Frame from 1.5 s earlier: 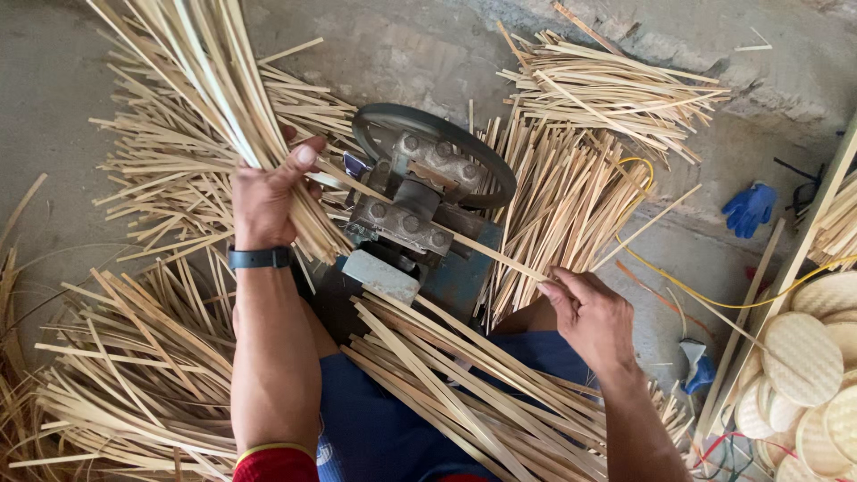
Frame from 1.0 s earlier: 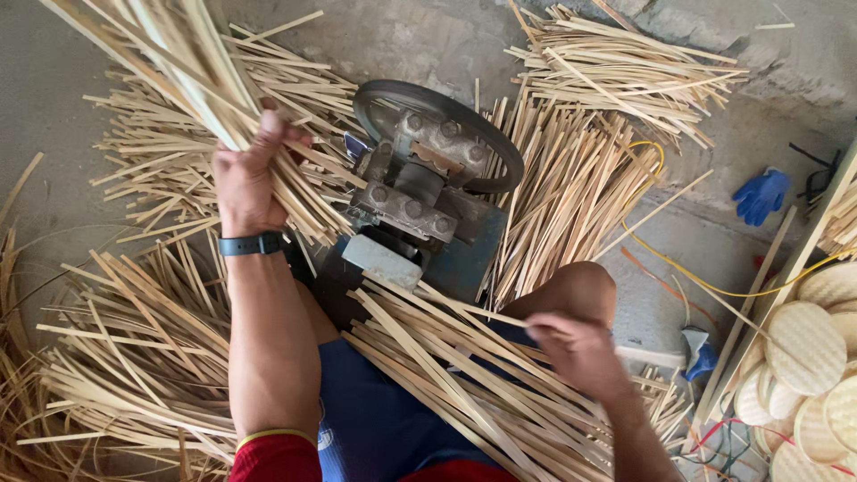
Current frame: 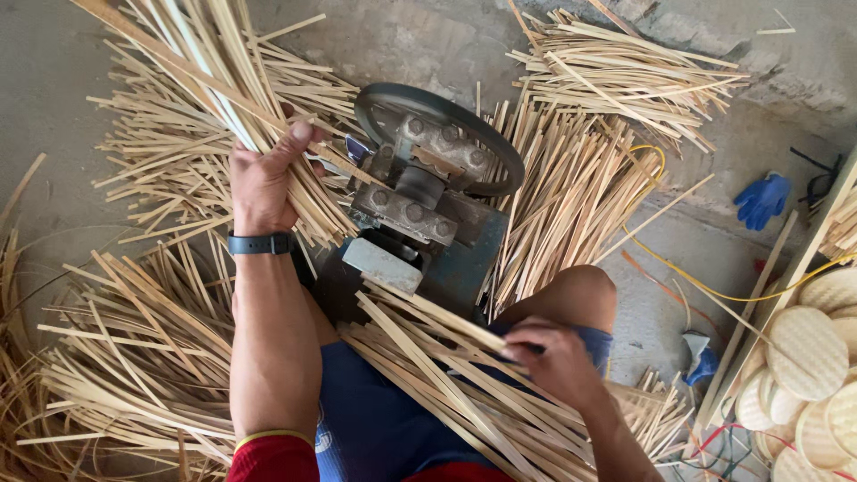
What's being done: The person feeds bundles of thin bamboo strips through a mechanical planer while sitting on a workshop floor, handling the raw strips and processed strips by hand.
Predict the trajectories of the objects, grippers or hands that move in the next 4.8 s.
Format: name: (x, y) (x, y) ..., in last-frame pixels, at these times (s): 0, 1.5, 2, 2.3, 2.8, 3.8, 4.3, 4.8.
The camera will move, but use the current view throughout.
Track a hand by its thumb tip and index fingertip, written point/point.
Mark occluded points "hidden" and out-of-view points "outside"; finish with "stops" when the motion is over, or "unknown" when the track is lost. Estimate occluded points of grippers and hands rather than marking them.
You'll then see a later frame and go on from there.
thick bundle of bamboo strips: (244, 104) (212, 101) (233, 108) (244, 107) (237, 106) (248, 104) (202, 97) (241, 101)
left hand: (302, 125)/(292, 114) (267, 117)/(268, 108) (296, 131)/(277, 121) (310, 137)/(287, 117) (301, 130)/(293, 119) (311, 123)/(302, 117) (250, 110)/(257, 119) (302, 129)/(286, 114)
right hand: (508, 349)/(510, 339) (560, 328)/(553, 321) (607, 307)/(611, 294) (586, 297)/(586, 283) (529, 323)/(532, 313) (520, 328)/(524, 313) (545, 331)/(543, 322) (612, 309)/(614, 293)

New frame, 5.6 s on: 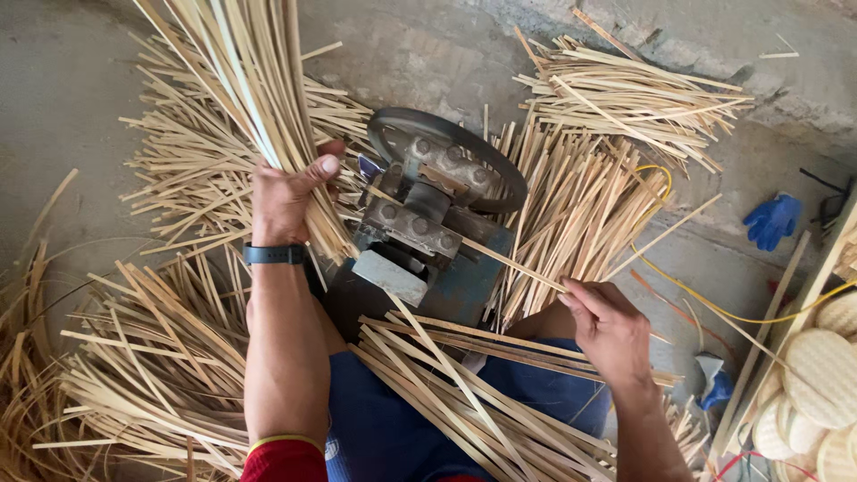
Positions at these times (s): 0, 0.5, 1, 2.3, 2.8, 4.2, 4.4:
thick bundle of bamboo strips: (274, 120) (263, 126) (264, 119) (251, 118) (282, 119) (218, 120) (216, 124)
left hand: (334, 156)/(312, 134) (314, 141)/(308, 134) (319, 147)/(301, 131) (311, 146)/(292, 133) (334, 151)/(323, 128) (278, 138)/(272, 122) (271, 139)/(267, 128)
right hand: (571, 297)/(570, 280) (550, 348)/(549, 340) (559, 294)/(561, 284) (572, 295)/(577, 288) (521, 362)/(524, 351) (604, 336)/(604, 324) (592, 310)/(596, 296)

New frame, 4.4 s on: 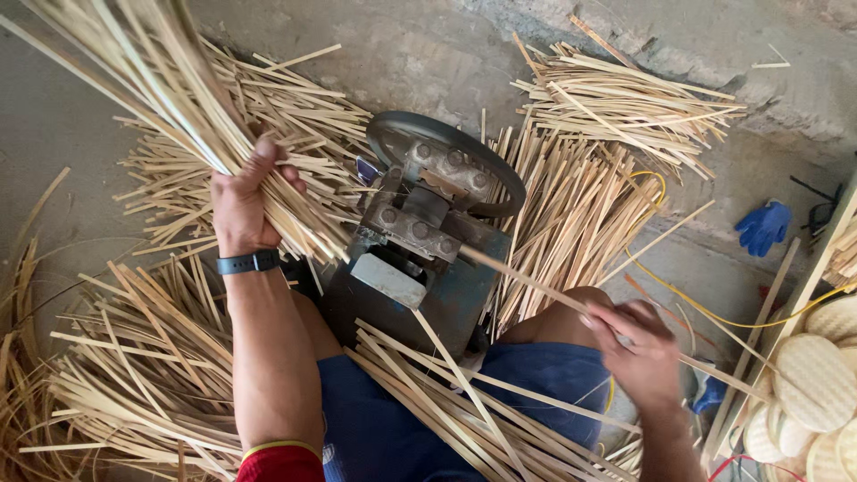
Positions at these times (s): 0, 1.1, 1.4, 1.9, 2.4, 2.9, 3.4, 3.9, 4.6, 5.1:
thick bundle of bamboo strips: (214, 127) (227, 132) (253, 124) (258, 125) outside (90, 401) (120, 399) stops
thin bundle of bamboo strips: hidden hidden hidden hidden hidden hidden hidden hidden (259, 148) (190, 129)
single bamboo strip: hidden hidden hidden hidden hidden hidden hidden (526, 324) (425, 241) hidden
left hand: (269, 144)/(265, 132) (286, 147)/(274, 135) (320, 160)/(299, 139) (309, 162)/(303, 147) (50, 358)/(38, 366) (181, 405)/(124, 440) (203, 396)/(143, 430) (199, 390)/(139, 422) (316, 168)/(323, 167) (242, 164)/(258, 155)
right hand: (586, 316)/(590, 302) (622, 331)/(624, 316) (550, 293)/(557, 275) (502, 387)/(506, 376) (499, 381)/(501, 374) (499, 363)/(500, 358) (506, 355)/(510, 348) (557, 343)/(559, 331) (507, 319)/(515, 318) (546, 342)/(544, 333)

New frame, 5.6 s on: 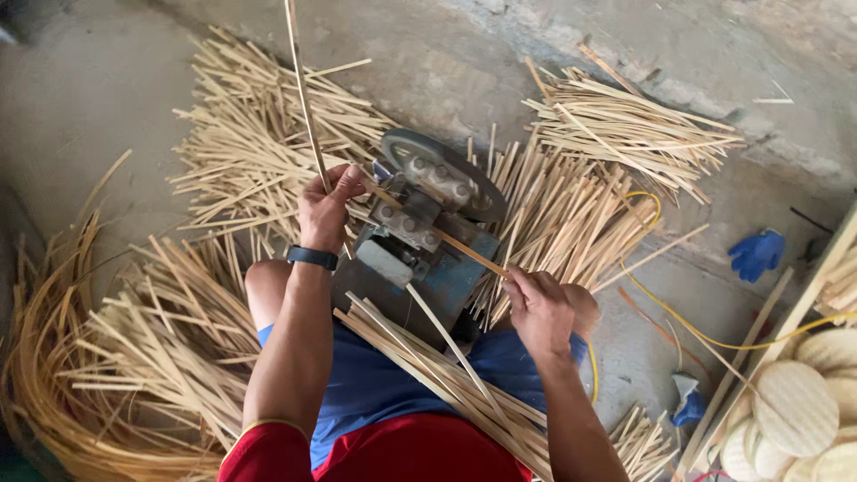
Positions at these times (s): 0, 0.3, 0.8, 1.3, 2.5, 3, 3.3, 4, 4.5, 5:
thin bundle of bamboo strips: (313, 134) (308, 110) (265, 115) (327, 130) (289, 125) (326, 123) (279, 107) (325, 121) (238, 108) (293, 125)
left hand: (349, 169)/(352, 170) (340, 155)/(353, 160) (291, 151)/(313, 149) (358, 164)/(361, 172) (332, 159)/(339, 171) (357, 154)/(368, 161) (314, 143)/(333, 152) (357, 159)/(362, 166) (274, 133)/(300, 141) (340, 161)/(342, 168)
right hand: (509, 283)/(515, 267) (466, 346)/(475, 341) (542, 351)/(536, 339) (524, 298)/(533, 283) (547, 314)/(547, 306) (501, 325)/(510, 312) (539, 341)/(539, 333) (514, 302)/(524, 286) (546, 353)/(543, 342) (539, 306)/(535, 294)

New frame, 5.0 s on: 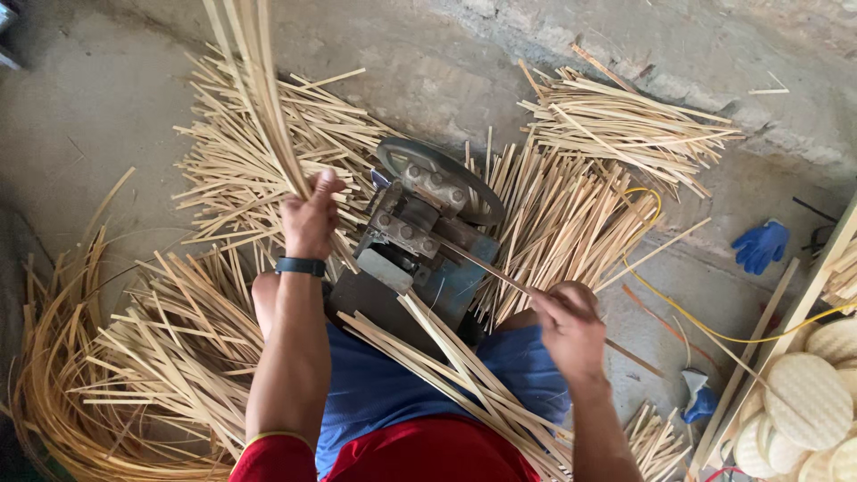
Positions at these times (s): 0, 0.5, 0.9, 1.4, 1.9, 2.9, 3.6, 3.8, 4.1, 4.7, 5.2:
thin bundle of bamboo strips: (279, 141) (304, 131) (245, 135) (308, 135) (283, 130) (313, 140) (260, 138) (295, 139) (306, 133) (247, 129) (282, 138)
left hand: (327, 172)/(331, 179) (337, 163)/(348, 175) (284, 157)/(305, 169) (352, 171)/(358, 181) (314, 156)/(329, 167) (346, 171)/(354, 183) (302, 158)/(311, 174) (340, 167)/(341, 172) (342, 163)/(352, 178) (282, 148)/(297, 159) (324, 160)/(324, 177)
right hand: (535, 302)/(530, 291) (475, 364)/(480, 356) (570, 330)/(568, 321) (517, 298)/(527, 280) (473, 354)/(467, 349) (497, 327)/(507, 322) (555, 312)/(557, 307) (512, 280)/(516, 278) (496, 320)/(509, 308) (550, 345)/(554, 340) (598, 330)/(605, 329)

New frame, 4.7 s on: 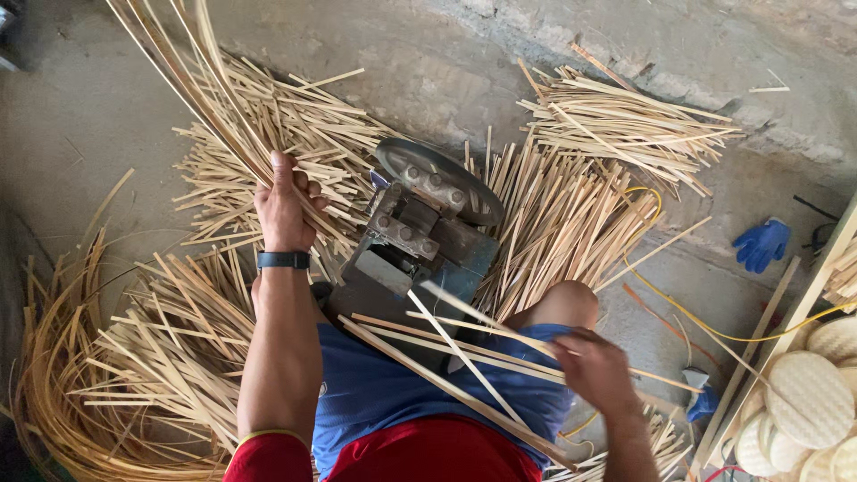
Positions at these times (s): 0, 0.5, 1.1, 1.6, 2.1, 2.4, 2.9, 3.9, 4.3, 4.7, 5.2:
thin bundle of bamboo strips: (244, 137) (279, 144) (299, 143) (286, 138) (277, 143) (306, 141) (274, 131) (305, 136) (235, 135) (306, 136) (273, 128)
single bamboo strip: (462, 352) (462, 352) (462, 352) (462, 352) (462, 352) (462, 352) (462, 352) (462, 352) (462, 352) (462, 352) (535, 343)
single bamboo strip: (462, 344) (462, 344) (462, 344) (462, 344) (462, 344) (462, 344) (462, 344) (481, 352) (573, 322) (448, 244) (196, 115)
left hand: (278, 155)/(294, 166) (320, 166)/(321, 182) (340, 175)/(326, 181) (314, 162)/(328, 173) (315, 167)/(323, 185) (343, 171)/(350, 184) (300, 158)/(316, 169) (334, 164)/(337, 173) (272, 158)/(289, 171) (337, 168)/(336, 173) (307, 159)/(312, 163)
right hand: (550, 347)/(553, 341) (596, 330)/(603, 330) (523, 292)/(536, 296) (502, 341)/(501, 333) (519, 288)/(521, 282) (485, 275)/(492, 268) (513, 338)/(511, 332) (493, 348)/(495, 348) (577, 332)/(579, 328) (521, 297)/(529, 293) (539, 345)/(533, 340)

